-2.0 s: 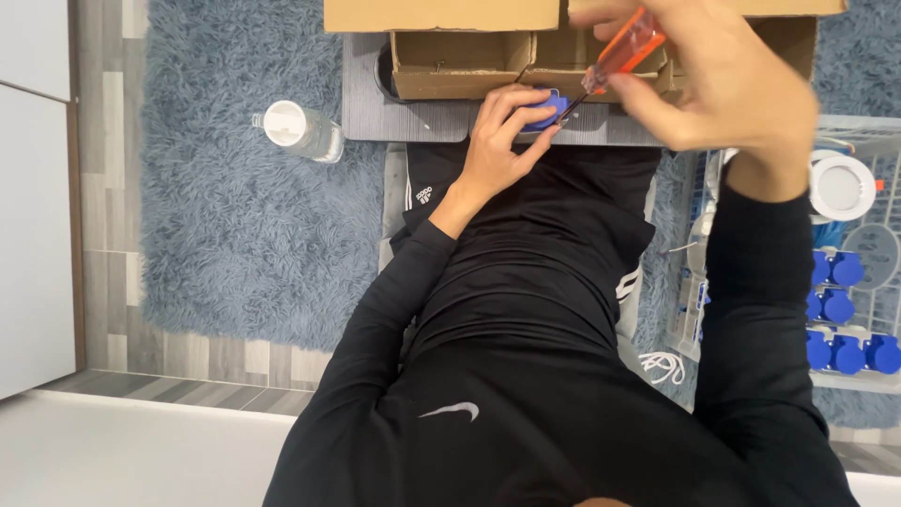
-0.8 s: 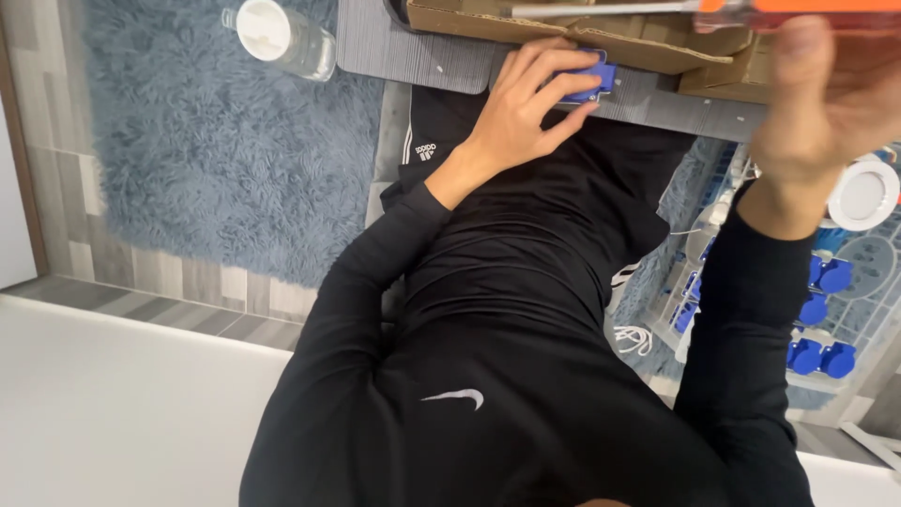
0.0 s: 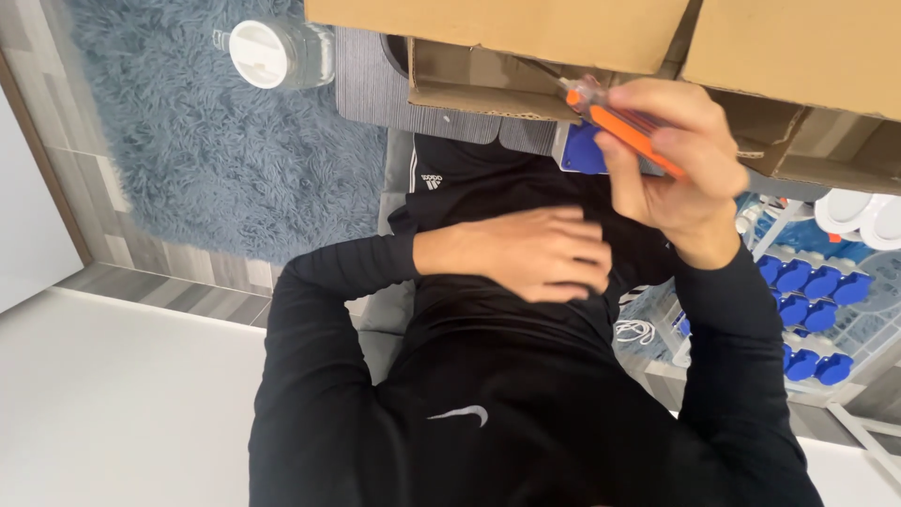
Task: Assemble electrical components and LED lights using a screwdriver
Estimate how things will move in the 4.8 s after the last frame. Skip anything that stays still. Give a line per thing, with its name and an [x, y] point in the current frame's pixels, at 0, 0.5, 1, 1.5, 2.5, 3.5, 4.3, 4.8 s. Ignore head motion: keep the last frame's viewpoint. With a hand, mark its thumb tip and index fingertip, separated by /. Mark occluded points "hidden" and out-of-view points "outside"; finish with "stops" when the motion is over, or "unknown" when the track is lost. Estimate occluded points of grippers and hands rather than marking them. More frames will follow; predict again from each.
orange-handled screwdriver: [608, 117] [678, 175] [673, 227] [740, 250] [736, 263] [613, 255] [562, 198] [603, 205]
blue-capped power socket: [583, 148] [583, 148] [583, 148] [583, 148] [583, 148] [583, 148] [608, 137] [608, 135]
small metal screw: hidden [478, 109] [431, 167] [485, 170] [489, 171] hidden hidden hidden
left hand: [582, 293]/[593, 284] [492, 390]/[509, 407] [490, 393]/[510, 390] [480, 207]/[501, 150] [484, 182]/[488, 167] [597, 270]/[634, 247] [586, 192]/[547, 189] [621, 218]/[613, 194]
right hand: [603, 131]/[664, 142] [694, 168]/[797, 222] [720, 229]/[847, 288] [809, 276]/outside [797, 284]/outside [575, 232]/[660, 207] [572, 156]/[607, 139] [573, 149]/[603, 136]

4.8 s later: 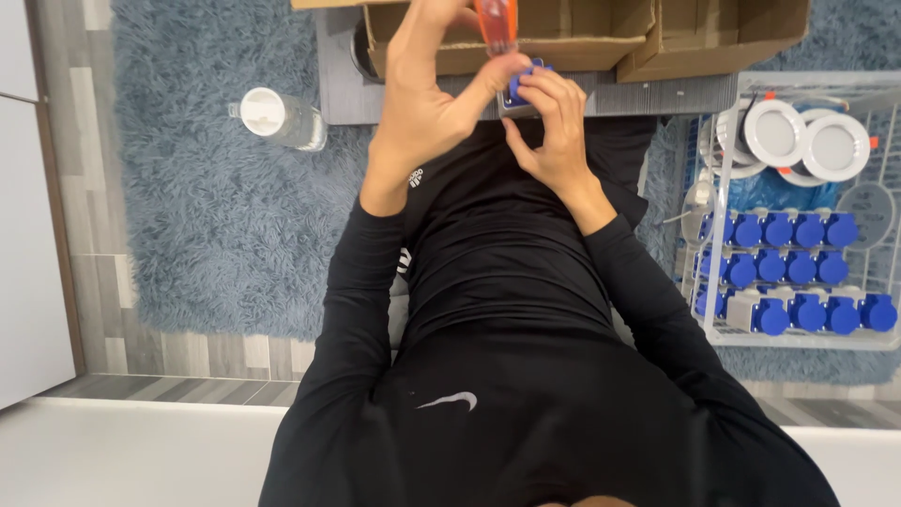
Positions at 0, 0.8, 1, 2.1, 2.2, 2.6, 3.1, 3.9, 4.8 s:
orange-handled screwdriver: [498, 31] [516, 24] [520, 42] [523, 32] [522, 25] [516, 21] [513, 20] [519, 38] [528, 41]
left hand: [522, 59]/outside [546, 43]/outside [519, 23]/outside [536, 34]/outside [549, 40]/outside [539, 36]/outside [548, 43]/outside [518, 20]/outside [534, 37]/outside

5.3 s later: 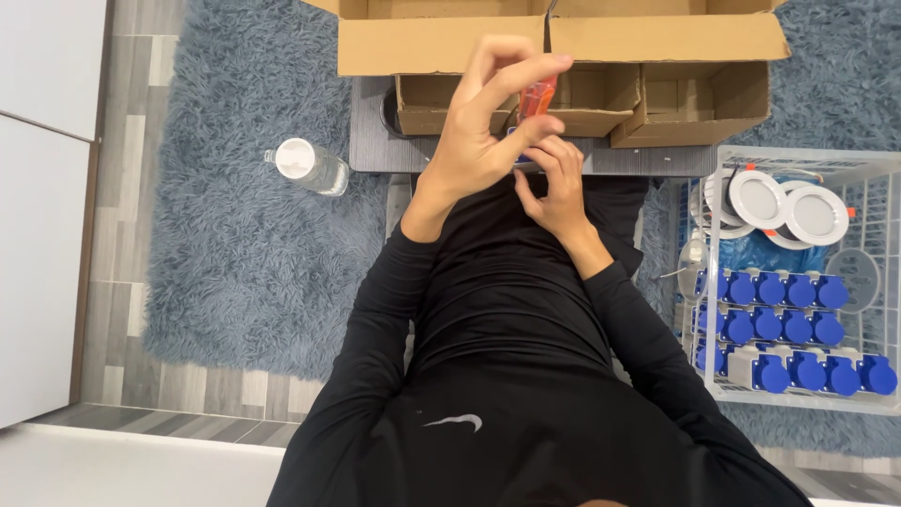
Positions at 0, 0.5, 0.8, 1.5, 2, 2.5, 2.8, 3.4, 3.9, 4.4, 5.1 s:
orange-handled screwdriver: [535, 101] [534, 93] [541, 90] [545, 105] [542, 99] [543, 106] [522, 118] [386, 74] [423, 33] [458, 75] [417, 105]
blue-capped power socket: [527, 155] [528, 148] [531, 147] [527, 148] [530, 154] [534, 164] [539, 157] [534, 172] [527, 178] [533, 175] [525, 140]
left hand: [560, 115]/[566, 63] [550, 103]/[565, 59] [555, 106]/[568, 56] [546, 97]/[570, 58] [557, 109]/[568, 64] [557, 131]/[565, 62] [538, 143]/[549, 77] [374, 113]/[317, 46] [424, 62]/[390, 12] [467, 95]/[451, 50] [397, 136]/[334, 75]
right hand: [517, 171]/[525, 149] [518, 171]/[527, 149] [519, 171]/[528, 149] [518, 171]/[527, 149] [521, 171]/[530, 149] [525, 179]/[533, 155] [528, 184]/[535, 162] [527, 191]/[531, 177] [521, 194]/[527, 179] [525, 195]/[527, 176] [542, 168]/[536, 137]

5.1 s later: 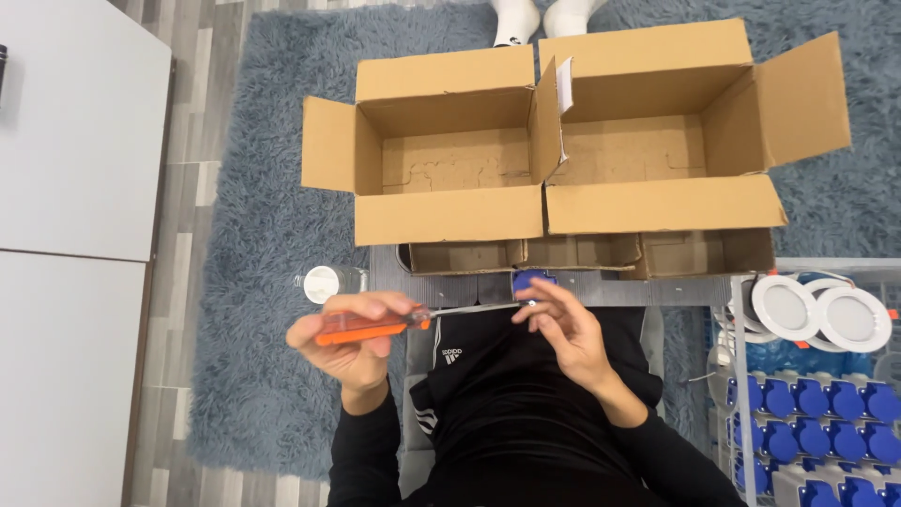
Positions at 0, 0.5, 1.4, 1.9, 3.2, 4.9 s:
orange-handled screwdriver: [401, 323] [407, 360] [397, 377] [392, 365] [393, 360] [473, 289]
blue-capped power socket: [529, 284] [529, 284] [529, 284] [529, 284] [529, 284] [512, 275]
small metal screw: hidden [526, 316] [518, 327] [516, 318] [509, 323] hidden
left hand: [385, 351]/[318, 321] [397, 384]/[333, 354] [388, 386]/[324, 358] [379, 375]/[314, 346] [378, 359]/[308, 332] [486, 276]/[482, 274]
right hand: [542, 315]/[533, 280] [538, 316]/[528, 304] [534, 322]/[529, 309] [531, 315]/[525, 312] [517, 327]/[518, 322] [502, 290]/[508, 296]

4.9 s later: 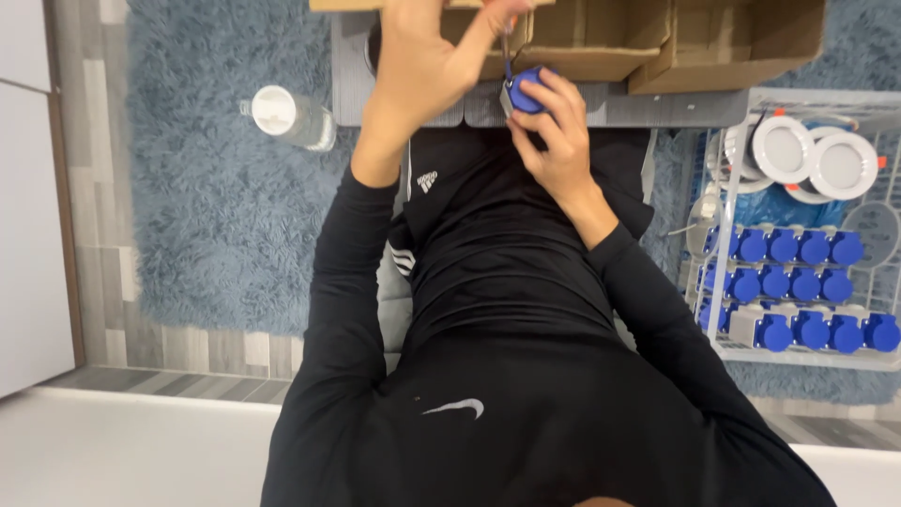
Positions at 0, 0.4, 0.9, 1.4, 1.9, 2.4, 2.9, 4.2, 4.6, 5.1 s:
orange-handled screwdriver: [507, 25] outside outside outside outside outside outside [483, 217] [461, 201] [485, 161]
blue-capped power socket: [525, 93] [526, 93] [526, 93] [526, 95] [526, 95] [528, 95] [529, 96] [571, 127] [776, 227] [744, 299]
left hand: [528, 0]/[522, 1] outside outside outside outside outside outside [475, 219]/[479, 240] [463, 218]/[491, 218] unknown
right hand: [509, 119]/[516, 122] [511, 119]/[519, 120] [510, 120]/[518, 120] [511, 122]/[518, 122] [510, 122]/[518, 122] [511, 122]/[519, 122] [512, 123]/[520, 123] [559, 146]/[594, 88] [797, 255]/[793, 210] [746, 301]/[763, 285]

